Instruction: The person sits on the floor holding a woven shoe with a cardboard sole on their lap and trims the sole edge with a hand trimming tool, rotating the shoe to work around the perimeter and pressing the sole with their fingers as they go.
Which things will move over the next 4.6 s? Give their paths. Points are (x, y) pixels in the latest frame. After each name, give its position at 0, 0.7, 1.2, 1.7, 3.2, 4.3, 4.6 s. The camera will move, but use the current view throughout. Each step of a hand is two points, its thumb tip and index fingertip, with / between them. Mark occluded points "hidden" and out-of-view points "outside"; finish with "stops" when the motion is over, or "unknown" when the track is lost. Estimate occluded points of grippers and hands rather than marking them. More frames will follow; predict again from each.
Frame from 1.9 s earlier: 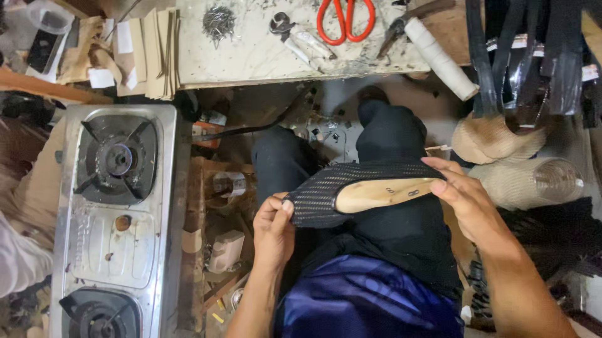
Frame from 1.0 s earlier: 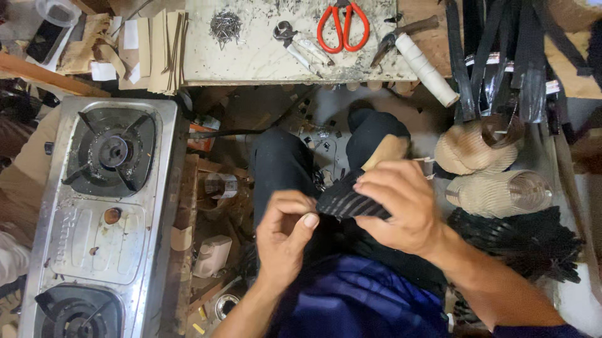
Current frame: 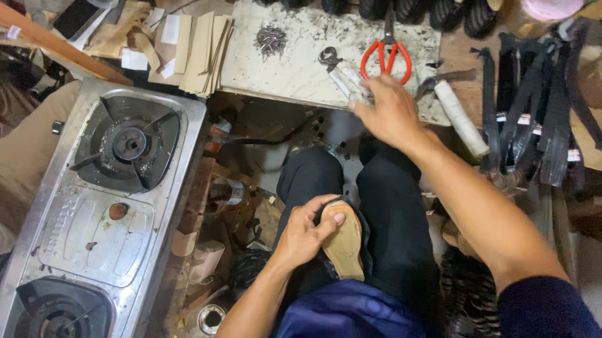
black woven shoe on a wooden last: (343, 239) (342, 242) (365, 249) (369, 255) (379, 247) (372, 248) (373, 254)
pincers with white-wrapped handles: (342, 73) (411, 53) (600, 224) (418, 248) (399, 237) (390, 244) (391, 247)
left hand: (340, 217)/(342, 202) (341, 219)/(340, 200) (369, 231)/(370, 211) (372, 238)/(372, 215) (384, 234)/(384, 201) (379, 217)/(382, 213) (375, 223)/(376, 212)
right hand: (342, 100)/(354, 76) (426, 72)/(432, 38) outside/(593, 181) (428, 277)/(410, 250) (401, 246)/(401, 241) (396, 258)/(407, 258) (400, 262)/(401, 264)

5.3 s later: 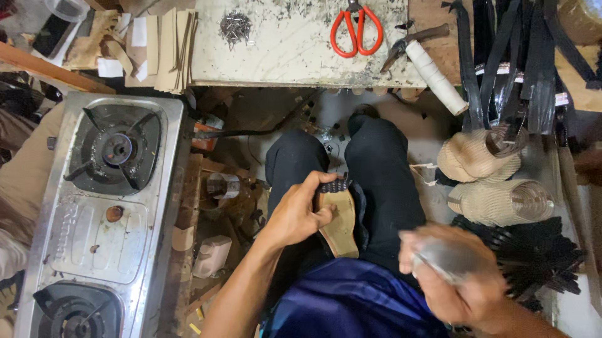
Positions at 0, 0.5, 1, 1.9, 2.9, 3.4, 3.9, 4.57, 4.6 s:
black woven shoe on a wooden last: (339, 218) (330, 212) (325, 201) (319, 203) (349, 220) (345, 226) stops
pincers with white-wrapped handles: (440, 257) (386, 252) (401, 262) stops
left hand: (329, 209)/(334, 179) (322, 198)/(318, 168) (288, 181)/(277, 149) (290, 190)/(293, 173) (327, 203)/(328, 181) (312, 201)/(309, 204) (317, 201)/(317, 194) (310, 201)/(311, 202) (310, 202)/(311, 203)
right hand: (403, 254)/(393, 243) (387, 260)/(400, 257) (389, 223)/(374, 210) (361, 263)/(365, 221) (376, 210)/(378, 207) (377, 213)/(377, 210) (376, 212)/(374, 200) (375, 213)/(379, 212) (375, 214)/(379, 214)

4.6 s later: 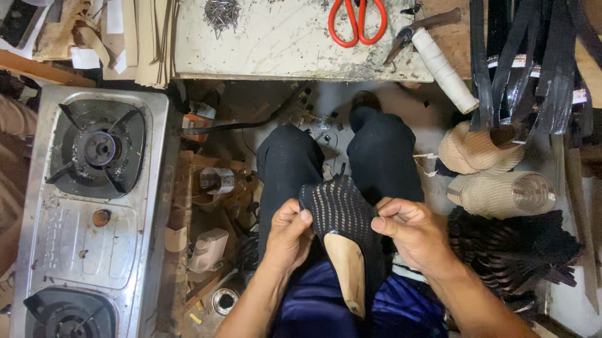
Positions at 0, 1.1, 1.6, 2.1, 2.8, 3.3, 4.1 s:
black woven shoe on a wooden last: (344, 239) (341, 248) (343, 242) (347, 251) (354, 269) (338, 177) (340, 202)
pincers with white-wrapped handles: (403, 269) (403, 269) (403, 269) (403, 269) (403, 269) (394, 265) (393, 196)
left hand: (308, 211)/(308, 212) (305, 219)/(345, 207) (309, 214)/(316, 211) (313, 221)/(318, 218) (305, 240)/(386, 241) (342, 210)/(319, 175) (372, 216)/(361, 199)
right hand: (376, 225)/(380, 224) (372, 229)/(373, 224) (374, 224)/(373, 218) (378, 230)/(381, 229) (392, 242)/(391, 240) (394, 263)/(405, 243) (401, 209)/(394, 207)

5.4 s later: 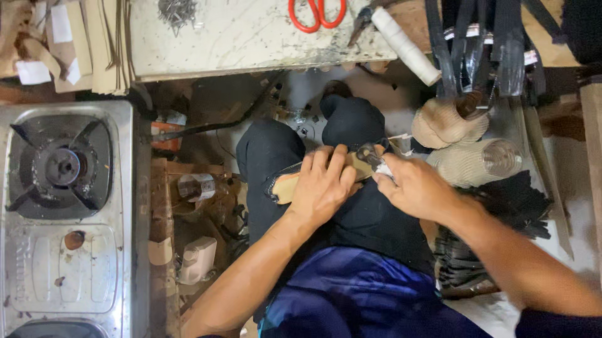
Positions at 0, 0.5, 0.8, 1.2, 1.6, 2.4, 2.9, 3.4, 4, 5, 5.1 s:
black woven shoe on a wooden last: (325, 176) (329, 179) (329, 179) (330, 177) (323, 188) (305, 159) (316, 156) (315, 157) (315, 157) (320, 151) (320, 154)
pincers with white-wrapped handles: (378, 162) (384, 168) (380, 171) (390, 168) (416, 169) (313, 211) (315, 216) (312, 210) (328, 207) (328, 199) (330, 201)
left hand: (354, 186)/(347, 168) (357, 192)/(352, 169) (358, 193)/(350, 174) (360, 188)/(349, 169) (377, 185)/(370, 154) (268, 193)/(253, 189) (290, 209)/(283, 191) (288, 205)/(281, 189) (295, 194)/(292, 171) (305, 188)/(297, 170) (305, 188)/(297, 168)
right hand: (376, 177)/(379, 161) (382, 182)/(387, 177) (374, 181)/(382, 184) (377, 174)/(380, 178) (405, 170)/(398, 170) (315, 218)/(307, 218) (319, 224)/(309, 213) (317, 218)/(311, 198) (328, 217)/(320, 203) (336, 207)/(331, 193) (334, 207)/(330, 196)

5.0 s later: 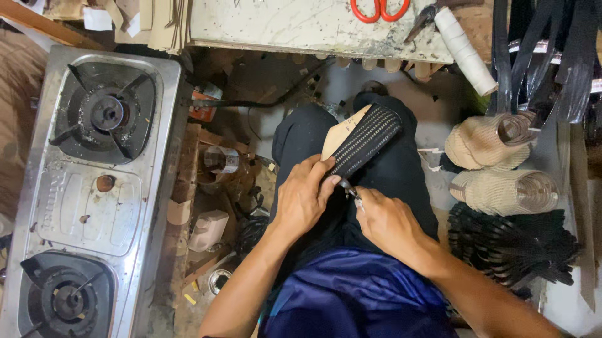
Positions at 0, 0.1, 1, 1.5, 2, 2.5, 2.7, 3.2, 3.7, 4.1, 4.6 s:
black woven shoe on a wooden last: (357, 146) (357, 148) (351, 152) (320, 207) (362, 198) (380, 196) (382, 196) (371, 188) (382, 191) stops
pincers with white-wrapped handles: (355, 195) (357, 198) (372, 190) (432, 185) (420, 191) (419, 187) (417, 182) (418, 172) (413, 174) (419, 168) (412, 164)
left hand: (335, 180)/(331, 160) (335, 179)/(331, 159) (321, 192)/(318, 159) (309, 190)/(296, 158) (372, 193)/(364, 153) (393, 193)/(382, 149) (395, 193)/(384, 147) (384, 182)/(369, 136) (394, 189)/(380, 140) stops
right hand: (360, 205)/(358, 190) (360, 205)/(357, 193) (363, 194)/(370, 196) (420, 182)/(416, 182) (413, 205)/(405, 192) (426, 204)/(417, 183) (434, 199)/(421, 177) (418, 187)/(408, 168) (432, 187)/(419, 169) (435, 187)/(427, 172) (435, 181)/(416, 156)

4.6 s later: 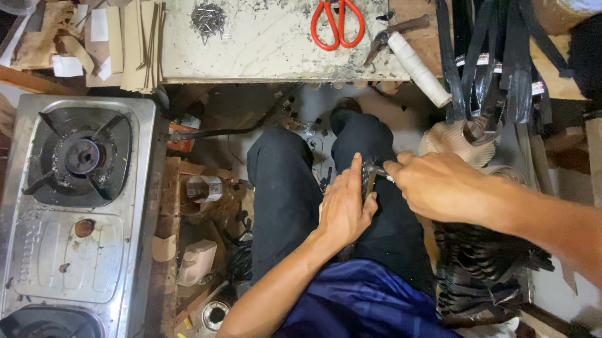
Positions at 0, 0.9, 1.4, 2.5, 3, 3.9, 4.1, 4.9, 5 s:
black woven shoe on a wooden last: (362, 199) (351, 204) (352, 205) (353, 206) (350, 206) (356, 208) (352, 205) (362, 208) (359, 207)
pincers with white-wrapped handles: (384, 175) (382, 195) (395, 193) (377, 188) (374, 194) (376, 182) (383, 187) (381, 181) (377, 182)
left hand: (373, 199)/(353, 153) (354, 168)/(349, 155) (362, 191)/(347, 162) (367, 199)/(351, 162) (356, 181)/(356, 160) (364, 187)/(355, 159) (356, 181)/(348, 155) (370, 190)/(358, 158) (365, 189)/(353, 158)
right hand: (405, 188)/(386, 167) (391, 209)/(390, 202) (401, 209)/(391, 192) (394, 201)/(380, 174) (380, 206)/(378, 180) (401, 201)/(384, 174) (383, 196)/(376, 174) (412, 199)/(392, 174) (408, 201)/(385, 171)

